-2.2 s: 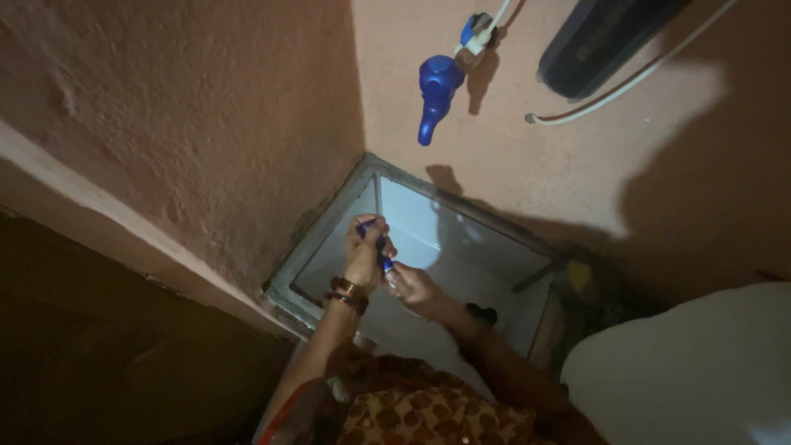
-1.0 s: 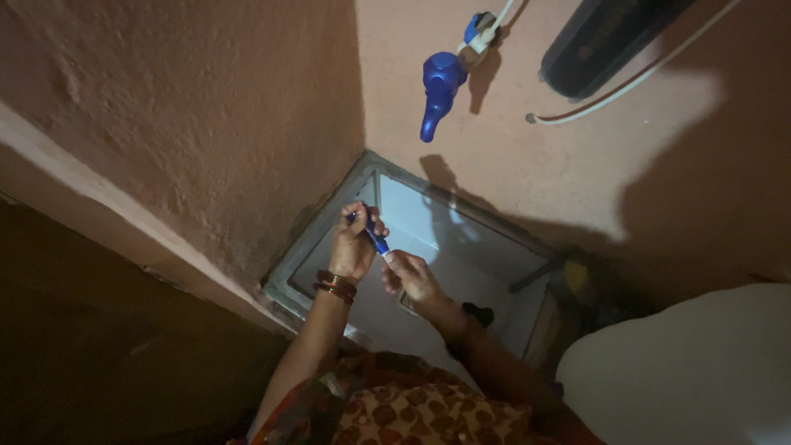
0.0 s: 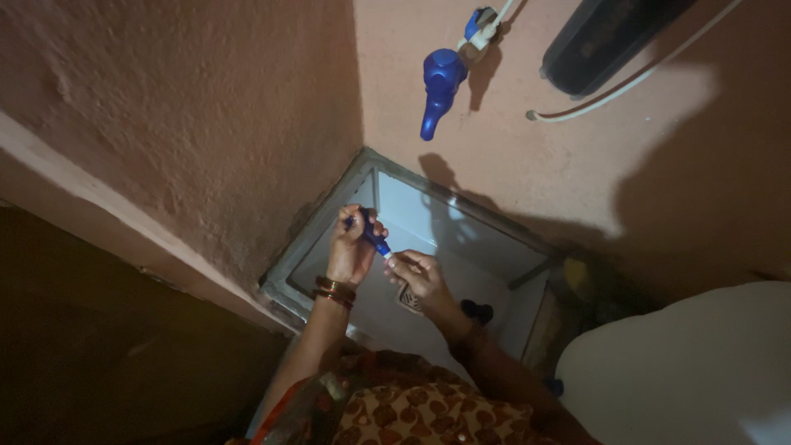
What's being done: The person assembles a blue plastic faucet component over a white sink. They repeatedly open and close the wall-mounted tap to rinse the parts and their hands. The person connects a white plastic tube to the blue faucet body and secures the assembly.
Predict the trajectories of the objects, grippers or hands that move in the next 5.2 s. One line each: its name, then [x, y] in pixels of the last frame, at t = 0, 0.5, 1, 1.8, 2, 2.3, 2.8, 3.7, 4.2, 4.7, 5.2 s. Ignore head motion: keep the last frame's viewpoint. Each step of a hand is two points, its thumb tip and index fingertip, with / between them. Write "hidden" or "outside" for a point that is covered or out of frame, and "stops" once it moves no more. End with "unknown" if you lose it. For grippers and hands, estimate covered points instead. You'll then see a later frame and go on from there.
blue plastic faucet attachment with white tube: [374, 239] [386, 240] [380, 233] [376, 228] [377, 229] [381, 231] [381, 231] [387, 219] [383, 221] [375, 229] [374, 236]
left hand: [357, 215]/[359, 210] [364, 218]/[371, 202] [378, 233]/[391, 229] [376, 225]/[387, 228] [375, 224]/[384, 229] [377, 224]/[388, 231] [378, 223]/[387, 231] [379, 225]/[399, 221] [379, 232]/[397, 228] [383, 240]/[393, 230] [339, 228]/[355, 210]
right hand: [394, 263]/[389, 270] [401, 252]/[409, 253] [398, 260]/[403, 253] [390, 258]/[396, 257] [388, 259]/[393, 260] [399, 254]/[398, 274] [399, 263]/[393, 278] [409, 242]/[393, 265] [436, 232]/[416, 249] [400, 259]/[394, 249] [399, 254]/[401, 245]

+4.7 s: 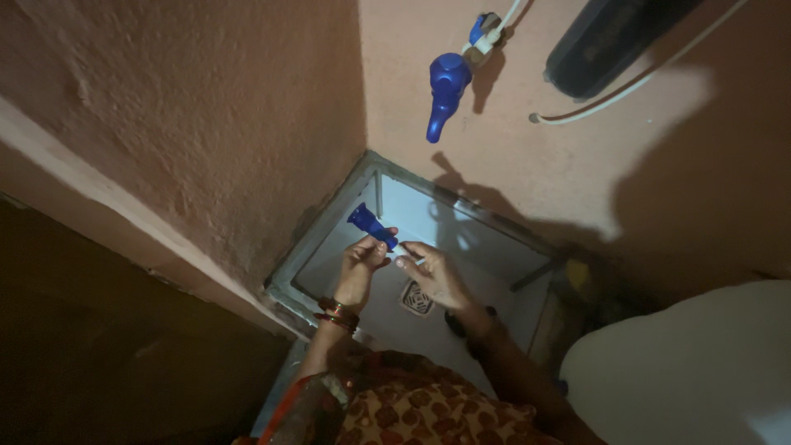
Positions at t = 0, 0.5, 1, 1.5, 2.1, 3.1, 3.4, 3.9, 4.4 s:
blue plastic faucet attachment with white tube: [377, 231] [376, 239] [373, 245] [371, 240] [372, 238] [376, 244] [372, 241] [375, 242] [367, 246]
left hand: [385, 242]/[394, 232] [340, 231]/[356, 213] [340, 224]/[357, 222] [334, 212]/[353, 216] [337, 218]/[350, 219] [346, 223]/[359, 222] [338, 222]/[353, 221] [344, 221]/[358, 221] [330, 225]/[347, 224]
right hand: [402, 261]/[396, 251] [401, 256]/[403, 247] [404, 261]/[404, 262] [407, 255]/[391, 260] [409, 247]/[406, 246] [418, 251]/[409, 274] [408, 255]/[407, 246] [409, 251]/[410, 252] [407, 260]/[400, 259]

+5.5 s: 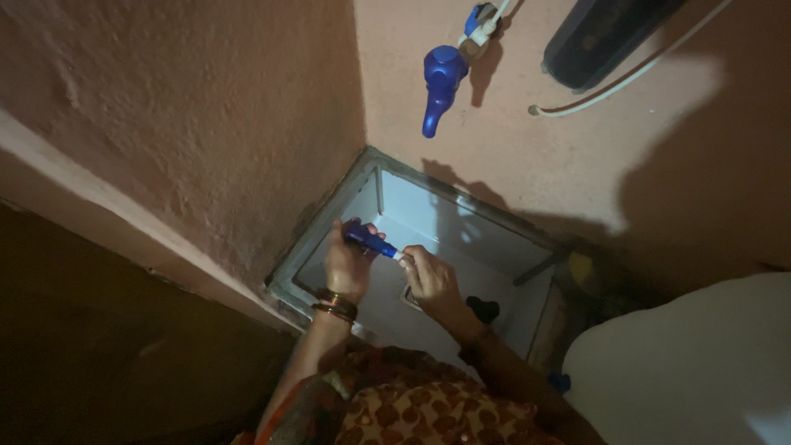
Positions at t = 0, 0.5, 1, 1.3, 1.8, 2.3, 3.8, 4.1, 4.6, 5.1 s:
blue plastic faucet attachment with white tube: [374, 244] [382, 243] [392, 231] [389, 234] [398, 237] [418, 251] [409, 251] [413, 250] [406, 238] [411, 254]
left hand: [336, 222]/[358, 222] [337, 218]/[368, 219] [379, 227]/[380, 220] [383, 231]/[382, 215] [412, 247]/[394, 226] [424, 255]/[411, 238] [407, 250]/[414, 239] [408, 254]/[417, 231] [398, 238]/[374, 215] [400, 240]/[388, 235]
right hand: [405, 259]/[406, 256] [415, 253]/[410, 264] [422, 252]/[418, 247] [419, 257]/[408, 274] [418, 249]/[416, 235] [413, 261]/[408, 243] [424, 249]/[423, 247] [423, 249]/[425, 239] [426, 246]/[423, 239] [420, 247]/[418, 251]

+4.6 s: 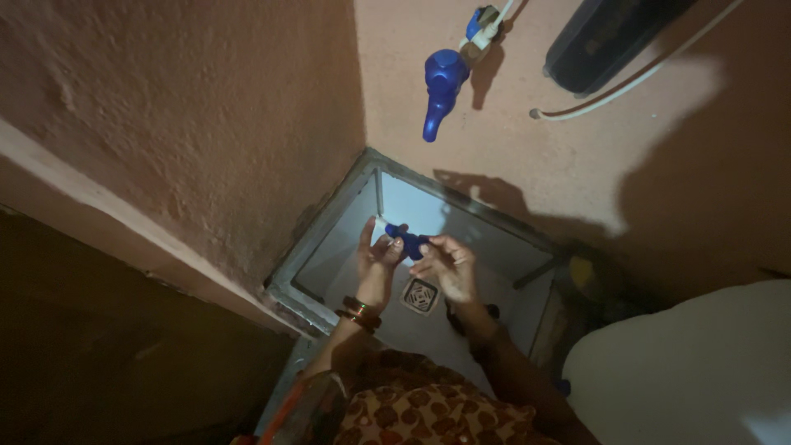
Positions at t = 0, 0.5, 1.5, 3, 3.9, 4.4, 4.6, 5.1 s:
blue plastic faucet attachment with white tube: [407, 240] [411, 256] [403, 268] [390, 250] [390, 252] [390, 233] [395, 233] [397, 238]
left hand: [399, 240]/[374, 216] [400, 242]/[387, 236] [398, 246]/[391, 234] [383, 227]/[384, 243] [391, 235]/[386, 245] [392, 231]/[350, 213] [391, 229]/[386, 219] [395, 236]/[391, 229]
right hand: [426, 248]/[423, 241] [420, 249]/[418, 254] [409, 267]/[399, 255] [403, 266]/[404, 239] [417, 250]/[407, 242] [415, 248]/[417, 226] [413, 250]/[417, 226] [409, 254]/[415, 230]

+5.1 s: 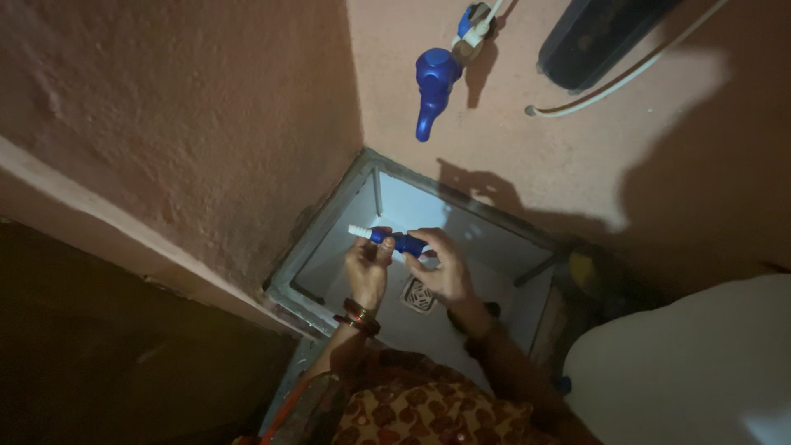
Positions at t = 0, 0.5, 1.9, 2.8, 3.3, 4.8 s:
blue plastic faucet attachment with white tube: [394, 241] [395, 243] [400, 251] [393, 250] [410, 243] [394, 263]
left hand: [392, 239]/[387, 233] [406, 243]/[396, 243] [388, 236]/[399, 235] [393, 244]/[397, 236] [402, 240]/[404, 233] [388, 245]/[391, 235]
right hand: [406, 257]/[412, 233] [410, 253]/[410, 246] [404, 259]/[403, 245] [401, 250]/[403, 250] [414, 254]/[412, 240] [399, 274]/[392, 236]

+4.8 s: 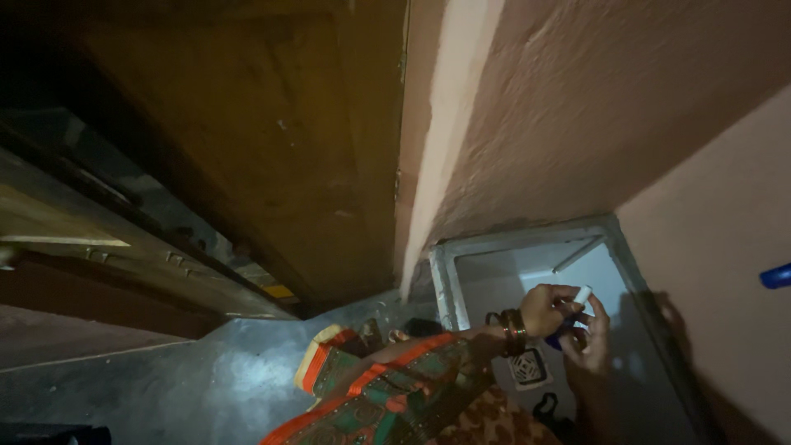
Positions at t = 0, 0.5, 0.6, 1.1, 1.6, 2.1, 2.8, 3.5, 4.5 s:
blue plastic faucet attachment with white tube: [567, 320] [586, 334] [584, 339] [582, 333] [602, 334] [599, 341] [605, 338] [601, 340] [588, 341]
left hand: [580, 302]/[588, 296] [598, 329]/[600, 325] [597, 344]/[602, 330] [583, 330]/[597, 316] [598, 344]/[609, 332] [580, 319]/[593, 339] [598, 343]/[590, 348] [588, 324]/[590, 351] [580, 331]/[589, 339]
right hand: [564, 332]/[589, 298] [605, 330]/[609, 323] [602, 332]/[604, 329] [586, 337]/[591, 324] [617, 340]/[611, 334] [617, 342]/[623, 329] [646, 339]/[624, 342] [645, 344]/[631, 327] [632, 339]/[608, 323]

